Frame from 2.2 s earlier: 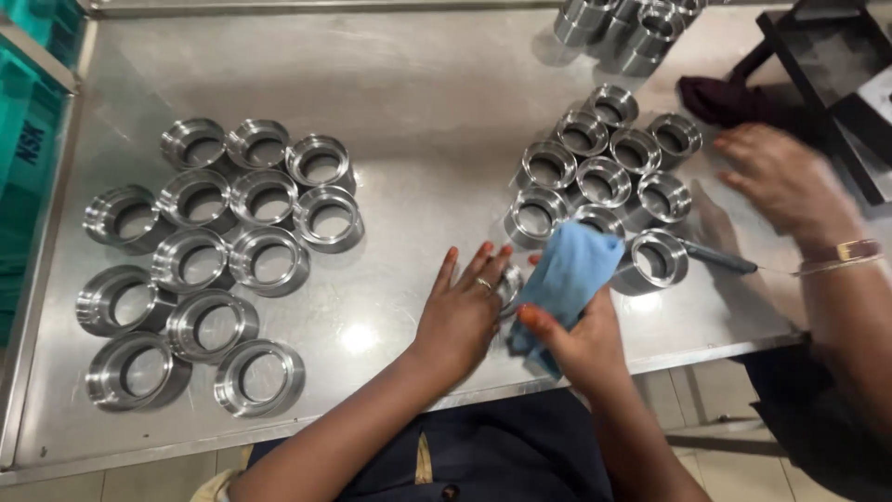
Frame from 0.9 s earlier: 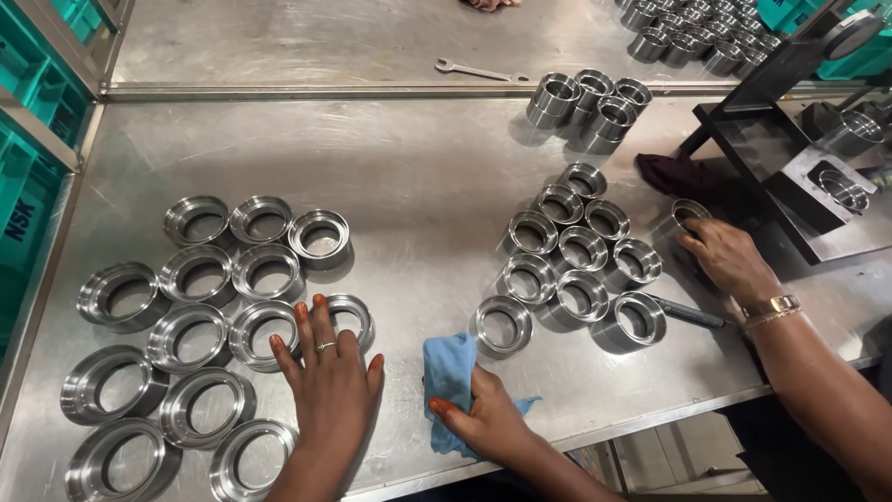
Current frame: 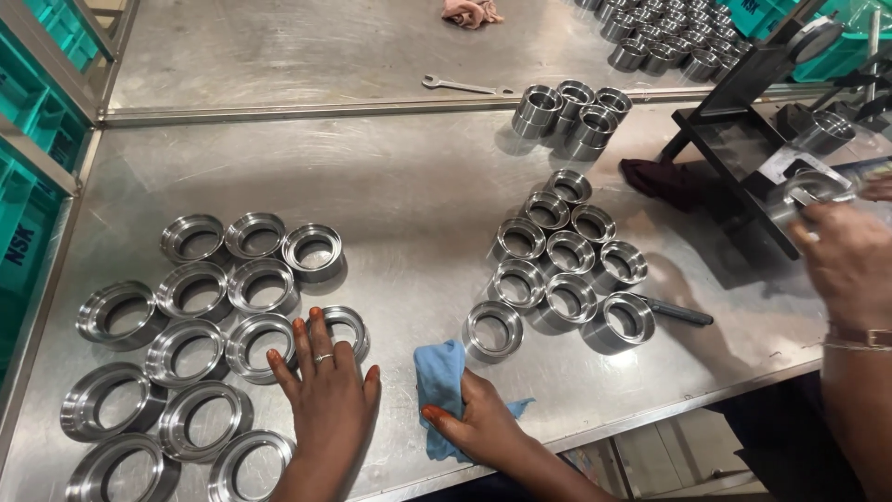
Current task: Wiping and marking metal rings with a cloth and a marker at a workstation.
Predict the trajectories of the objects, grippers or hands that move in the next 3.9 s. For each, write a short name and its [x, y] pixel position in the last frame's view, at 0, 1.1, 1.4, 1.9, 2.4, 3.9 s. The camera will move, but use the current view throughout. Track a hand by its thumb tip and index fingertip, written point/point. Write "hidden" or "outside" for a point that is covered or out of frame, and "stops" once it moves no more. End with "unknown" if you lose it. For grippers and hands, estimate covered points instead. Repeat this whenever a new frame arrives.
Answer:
blue cloth: [443, 390] [496, 362] [459, 406] [450, 380] [460, 385] [426, 391]
steel ring: [339, 336] [382, 379] [437, 438] [455, 439] [410, 420] [435, 354]
steel ring: [252, 471] [252, 471] [252, 471] [252, 471] [252, 471] [183, 432]
left hand: [374, 372]/[347, 354] [403, 409]/[389, 376] [464, 476]/[450, 421] [473, 491]/[468, 445] [387, 448]/[407, 407] [311, 451]/[261, 440]
right hand: [426, 413]/[431, 387] [493, 385]/[494, 340] [424, 430]/[430, 396] [432, 440]/[429, 402] [437, 406]/[436, 379] [450, 403]/[440, 397]

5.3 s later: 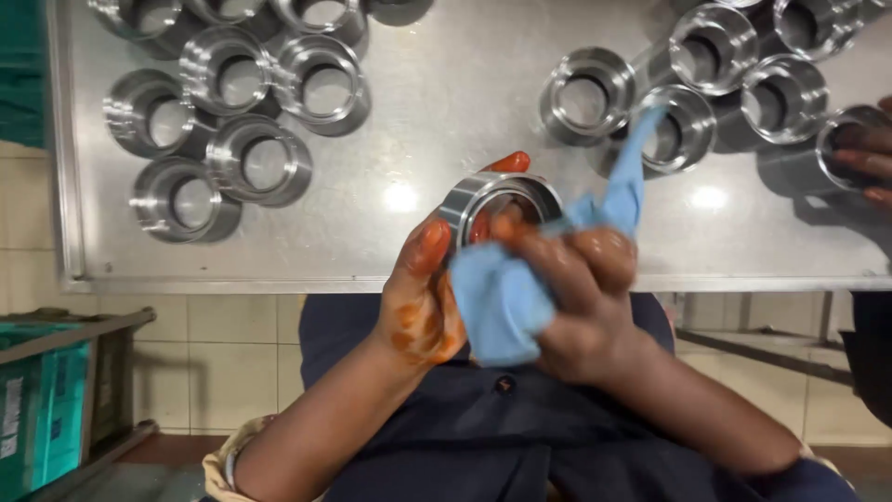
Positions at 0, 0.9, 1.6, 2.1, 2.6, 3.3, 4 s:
blue cloth: [509, 296] [566, 230] [596, 236] [539, 260] [513, 278] [562, 298] [595, 215]
steel ring: [502, 216] [512, 230] [553, 151] stops
steel ring: [321, 82] [321, 82] [421, 191] [503, 265] [482, 224] [565, 241] [473, 107]
left hand: [426, 227]/[509, 179] [519, 261]/[535, 238] [443, 232]/[438, 173] [536, 327]/[552, 253] [405, 233]/[509, 180] [567, 346]/[578, 291] [416, 27]/outside
right hand: [504, 304]/[525, 296] [581, 282]/[565, 207] [564, 235]/[603, 164] [504, 235]/[512, 197] [497, 287]/[510, 266] [641, 198]/[534, 214] [579, 236]/[582, 169]

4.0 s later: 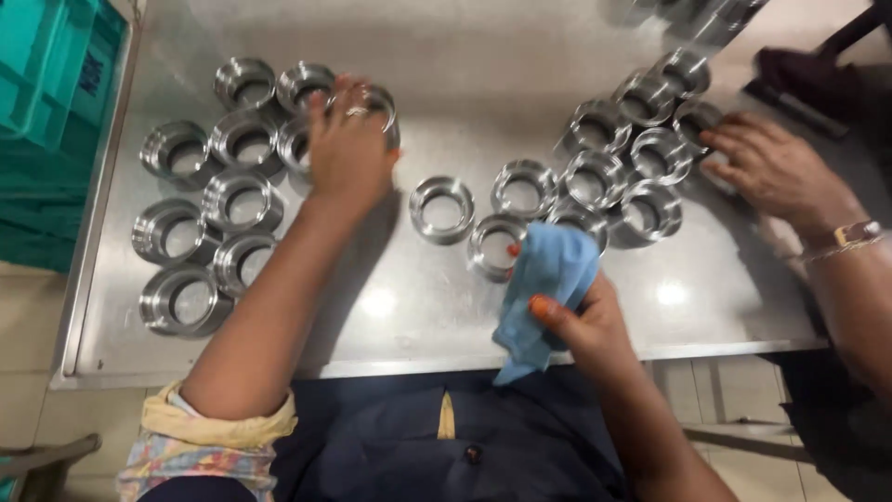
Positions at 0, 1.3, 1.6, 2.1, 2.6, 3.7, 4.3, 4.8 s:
blue cloth: [546, 290] [533, 286] [476, 322] [513, 360] [522, 291] [568, 222] [495, 347] [539, 307]
steel ring: [577, 226] [577, 226] [577, 226] [577, 226] [577, 226] [688, 271] [659, 286] [659, 286]
steel ring: [499, 245] [499, 245] [499, 245] [499, 245] [499, 245] [644, 221] [634, 231] [634, 231]
steel ring: [442, 209] [442, 209] [442, 209] [442, 209] [442, 209] [577, 185] [589, 201] [589, 201]
steel ring: [367, 114] [515, 296] [462, 288] [531, 314] [472, 301] [568, 261] [590, 246] [590, 246]
steel ring: [248, 265] [248, 265] [248, 265] [248, 265] [248, 265] [248, 265] [494, 302] [509, 340]
left hand: [402, 152]/[385, 119] [500, 371]/[522, 305] [429, 307]/[474, 265] [540, 364]/[511, 284] [431, 314]/[446, 293] [305, 357]/[248, 327] [513, 362]/[499, 299] [529, 386]/[525, 313]
right hand: [534, 307]/[533, 254] [501, 322]/[506, 299] [497, 334]/[503, 322] [580, 298]/[510, 290] [542, 313]/[499, 241] [577, 258]/[585, 224] [516, 317]/[540, 266] [500, 332]/[521, 323]

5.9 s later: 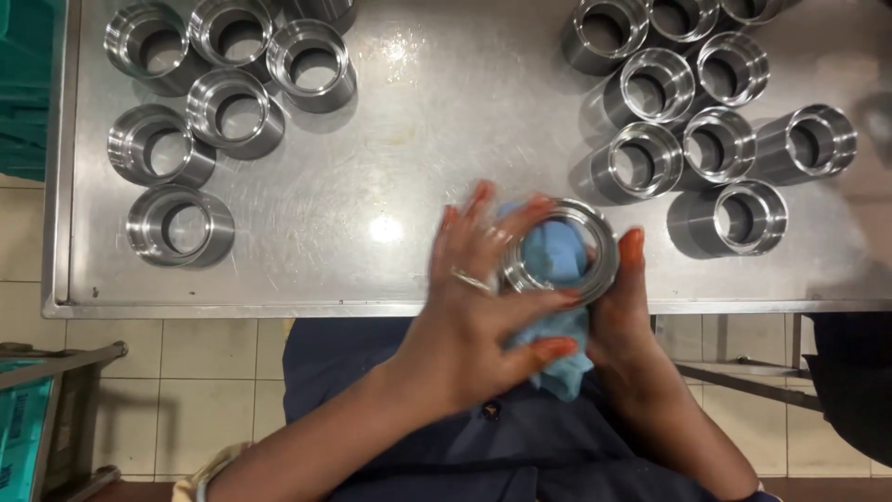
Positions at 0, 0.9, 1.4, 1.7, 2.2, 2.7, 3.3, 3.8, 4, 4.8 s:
blue cloth: [555, 300] [633, 210] [562, 313] [554, 252] [605, 302] [564, 302] [538, 251] [592, 230] [568, 241] [561, 240]
steel ring: [560, 254] [603, 101] stops
steel ring: [311, 61] [396, 168] [572, 301] [540, 292] [495, 267] [576, 254] [540, 213] [587, 158] stops
steel ring: [180, 226] [180, 226] [180, 226] [180, 226] [180, 226] [180, 226] [180, 226] [193, 235] [320, 244] [526, 261]
left hand: [568, 339]/[569, 278] [418, 209]/[401, 195] [562, 351]/[572, 316] [535, 344]/[565, 259] [418, 257]/[505, 206] [577, 365]/[601, 280] [509, 264]/[513, 250] [247, 267]/[204, 265] [367, 267]/[338, 244] [530, 318]/[539, 225]
right hand: [639, 223]/[535, 225] [585, 242]/[629, 189] [527, 286]/[521, 261] [537, 277]/[534, 270] [536, 328]/[580, 268] [644, 220]/[533, 243] [523, 284]/[541, 253] [586, 265]/[592, 169] [578, 261]/[564, 174] [540, 268]/[536, 233]

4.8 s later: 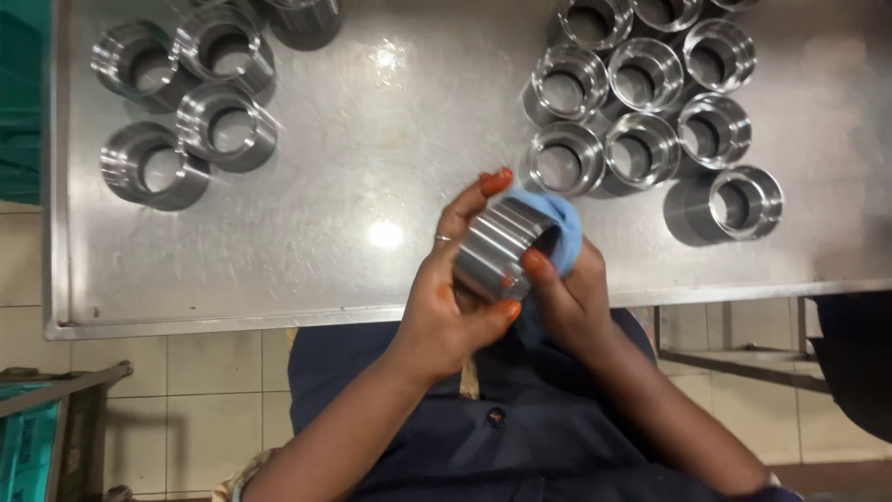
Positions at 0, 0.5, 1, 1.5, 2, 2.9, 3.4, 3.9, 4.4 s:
blue cloth: [555, 230] [598, 287] [556, 252] stops
steel ring: [505, 248] [487, 253] [493, 248] [510, 263] [499, 270] [510, 237] outside outside outside
left hand: [519, 308]/[523, 214] [447, 254]/[501, 207] [427, 230]/[478, 244] [522, 313]/[523, 215] [504, 320]/[517, 220] [505, 293]/[483, 182] unknown
right hand: [529, 258]/[523, 223] [562, 296]/[587, 277] [579, 262]/[596, 219] [503, 321]/[534, 212] [498, 347]/[553, 222] [515, 283]/[505, 198] outside outside [664, 26]/outside

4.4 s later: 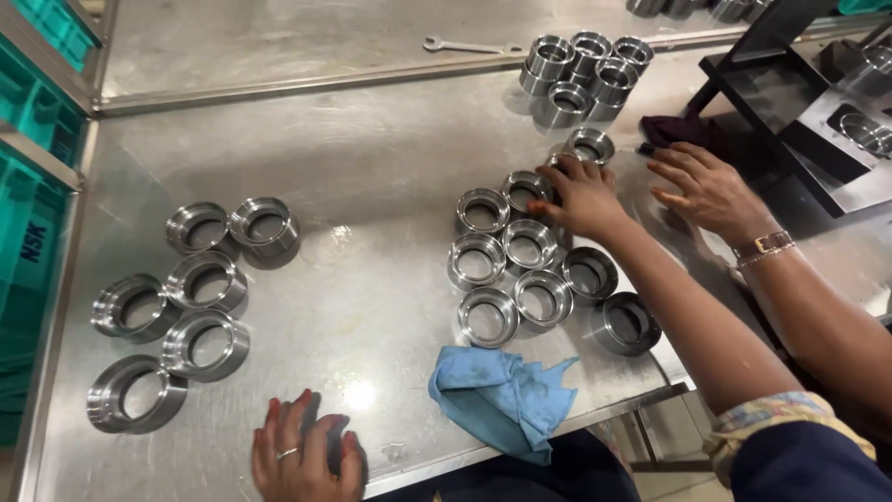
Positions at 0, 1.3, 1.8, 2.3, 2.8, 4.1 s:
blue cloth: [502, 397] [503, 364] [461, 336] [478, 330] [493, 430] [453, 430]
left hand: [349, 439]/[338, 422] [382, 394]/[390, 385] [381, 345]/[391, 346] [439, 401]/[417, 347] [362, 355]/[363, 348] [351, 402]/[346, 385]
right hand: [530, 213]/[539, 170] [553, 361]/[566, 343] [495, 355]/[499, 317] [509, 335]/[511, 328] outside [606, 349]/[593, 351]

